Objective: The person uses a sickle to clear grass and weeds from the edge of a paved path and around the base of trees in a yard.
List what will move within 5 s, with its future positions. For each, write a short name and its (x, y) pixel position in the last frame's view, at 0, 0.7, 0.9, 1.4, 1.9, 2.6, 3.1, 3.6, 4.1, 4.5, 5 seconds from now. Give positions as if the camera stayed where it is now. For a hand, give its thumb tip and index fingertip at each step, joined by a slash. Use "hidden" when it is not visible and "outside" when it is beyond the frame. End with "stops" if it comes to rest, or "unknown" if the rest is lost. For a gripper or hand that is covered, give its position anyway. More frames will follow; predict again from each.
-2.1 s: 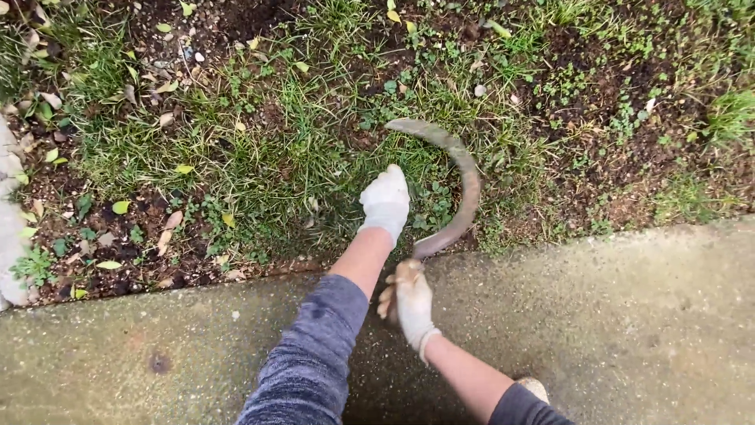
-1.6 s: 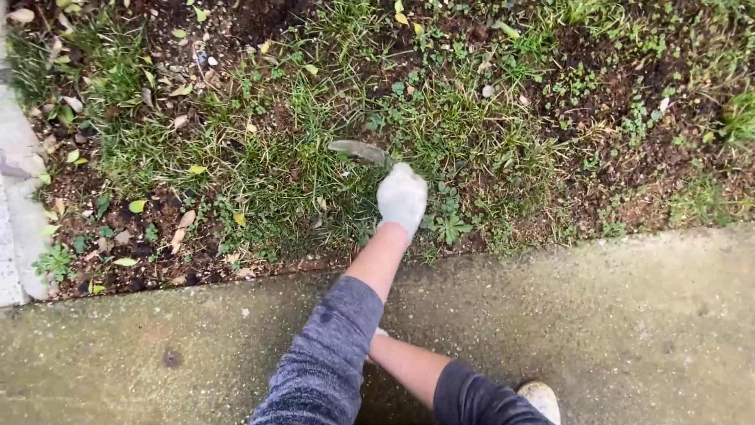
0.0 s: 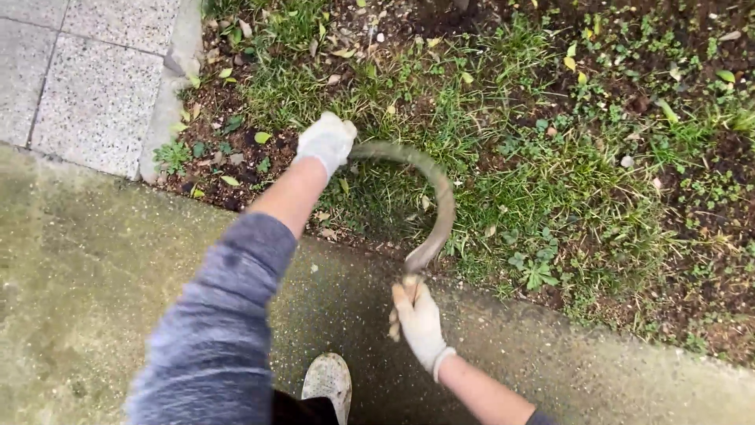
curved metal sickle with wooden handle: (445, 203) (352, 155) (470, 95) (384, 142) (619, 187) (515, 203) (443, 214) (386, 189) (419, 106) (412, 82) outside
left hand: (322, 165)/(329, 152) (301, 215)/(282, 212) (300, 206)/(283, 205) (309, 198)/(289, 190) (353, 211)/(335, 193) (437, 203)/(406, 168) (421, 194)/(389, 162) (343, 177)/(311, 156) (285, 236)/(244, 209) (281, 241)/(238, 205) (279, 239)/(236, 205)
right hand: (395, 288)/(396, 295) (344, 221)/(346, 236) (386, 184)/(382, 200) (358, 214)/(362, 227) (509, 239)/(504, 247) (464, 261)/(466, 270) (412, 282)/(422, 291) (378, 264)/(382, 261) (397, 173)/(391, 192) (373, 171)/(387, 181) (367, 86)/(376, 101)

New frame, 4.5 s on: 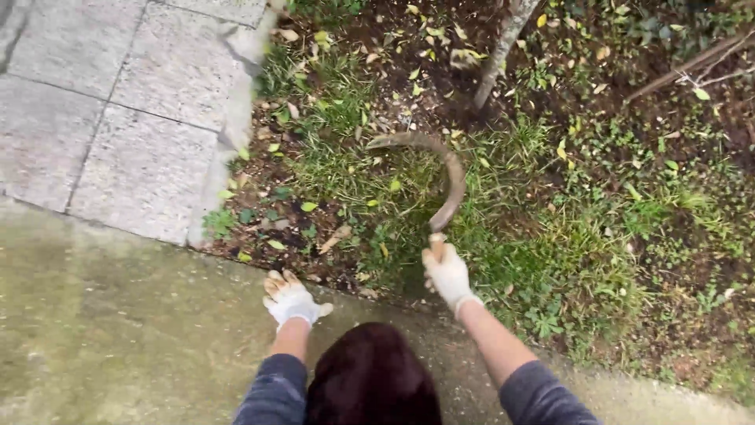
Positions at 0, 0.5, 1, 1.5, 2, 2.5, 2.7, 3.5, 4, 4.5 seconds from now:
curved metal sickle with wooden handle: (455, 179) (468, 108) (414, 85) (388, 108) (358, 181) (378, 154) (336, 205) (446, 164) (377, 188) (441, 58)
right hand: (424, 251)/(432, 256) (423, 184)/(428, 194) (385, 160)/(386, 178) (357, 202)/(368, 212) (364, 243)/(378, 248) (364, 236)/(374, 243) (348, 274)/(363, 277) (402, 231)/(393, 244) (352, 263)/(365, 269) (401, 130)/(405, 136)

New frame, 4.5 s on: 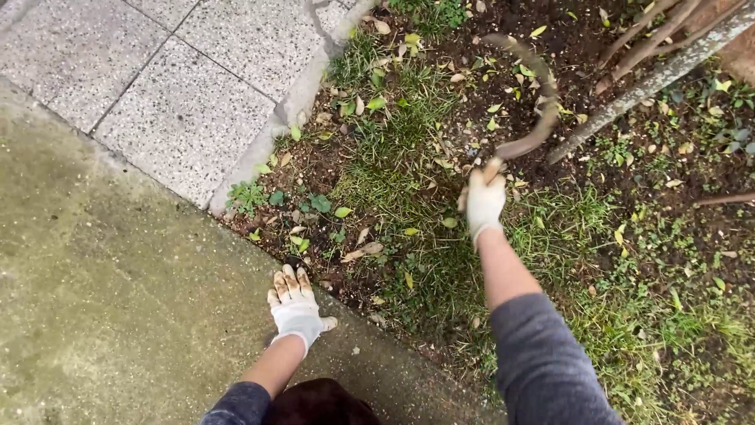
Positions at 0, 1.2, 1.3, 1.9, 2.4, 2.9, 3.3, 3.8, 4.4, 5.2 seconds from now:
curved metal sickle with wooden handle: (549, 109) (382, 144) (440, 82) (469, 101) (428, 233) (499, 209) (483, 199) (482, 174) (482, 147) (575, 67)
left hand: (334, 321)/(300, 273) (335, 320)/(301, 273) (335, 319)/(301, 272) (334, 321)/(301, 271) (337, 321)/(299, 269) (333, 324)/(297, 273) (322, 319)/(299, 275) (325, 281)/(277, 258) (304, 164)/(285, 148) (430, 78)/(404, 36)
right hand: (476, 168)/(476, 174) (374, 211)/(381, 218) (408, 153)/(406, 167) (416, 173)/(421, 182) (433, 297)/(438, 308) (486, 279)/(495, 285) (525, 248)/(541, 236) (479, 163)/(486, 167) (500, 111)/(497, 114) (571, 125)/(565, 135)

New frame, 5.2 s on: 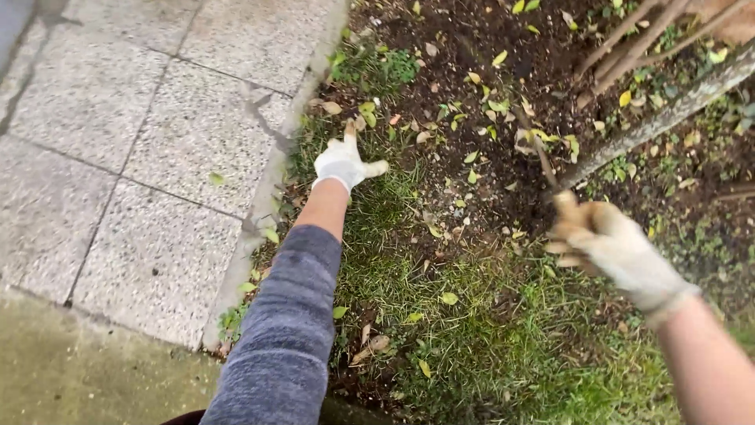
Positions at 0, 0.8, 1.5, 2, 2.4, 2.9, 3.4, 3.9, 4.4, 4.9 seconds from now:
curved metal sickle with wooden handle: (541, 153) (387, 241) (384, 177) (375, 186) (430, 213) (380, 178) (446, 170) (447, 186) (374, 142) (381, 101)
left hand: (388, 167)/(350, 124) (357, 151)/(364, 154) (307, 170)/(300, 174) (310, 166)/(313, 173) (321, 139)/(312, 114) (313, 146)/(309, 146) (342, 173)/(336, 170) (343, 159)/(340, 162) (294, 278)/(280, 249) (293, 277)/(279, 249)
right hand: (553, 227)/(549, 227) (369, 313)/(373, 319) (356, 250)/(370, 253) (349, 265)/(360, 271) (392, 296)/(395, 301) (356, 247)/(367, 250) (403, 250)/(415, 252) (401, 269)/(404, 271) (355, 213)/(368, 209) (361, 167)/(380, 171)

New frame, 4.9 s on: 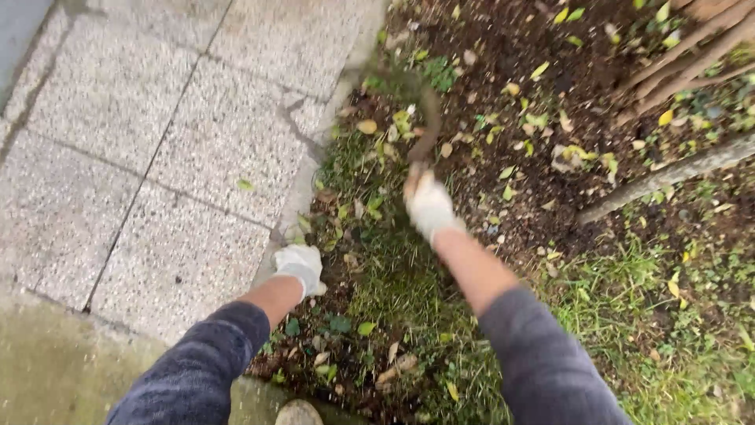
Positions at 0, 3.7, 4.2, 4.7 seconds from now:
curved metal sickle with wooden handle: (431, 116) (600, 331) outside (750, 386)
left hand: (323, 291)/(308, 261) (474, 398)/(457, 349) (470, 394)/(452, 349) (474, 396)/(458, 352)
right hand: (406, 183)/(422, 187) (601, 407)/(601, 424) outside outside

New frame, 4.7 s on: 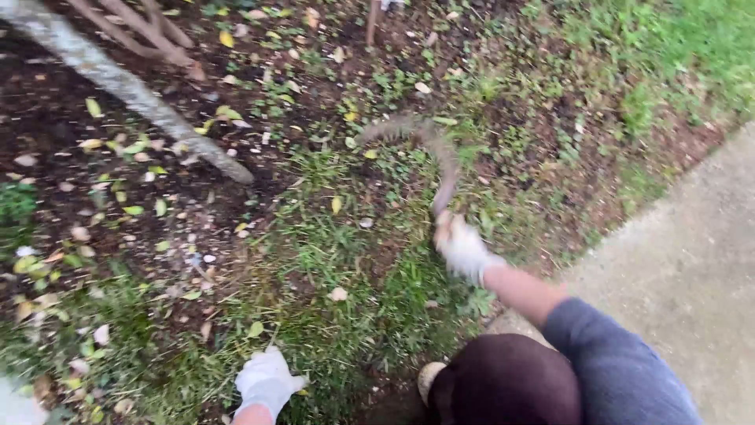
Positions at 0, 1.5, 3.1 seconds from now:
curved metal sickle with wooden handle: (446, 165) (279, 317) outside
left hand: (306, 380)/(273, 362) outside unknown
right hand: (446, 239)/(455, 223) (337, 359)/(338, 353) outside

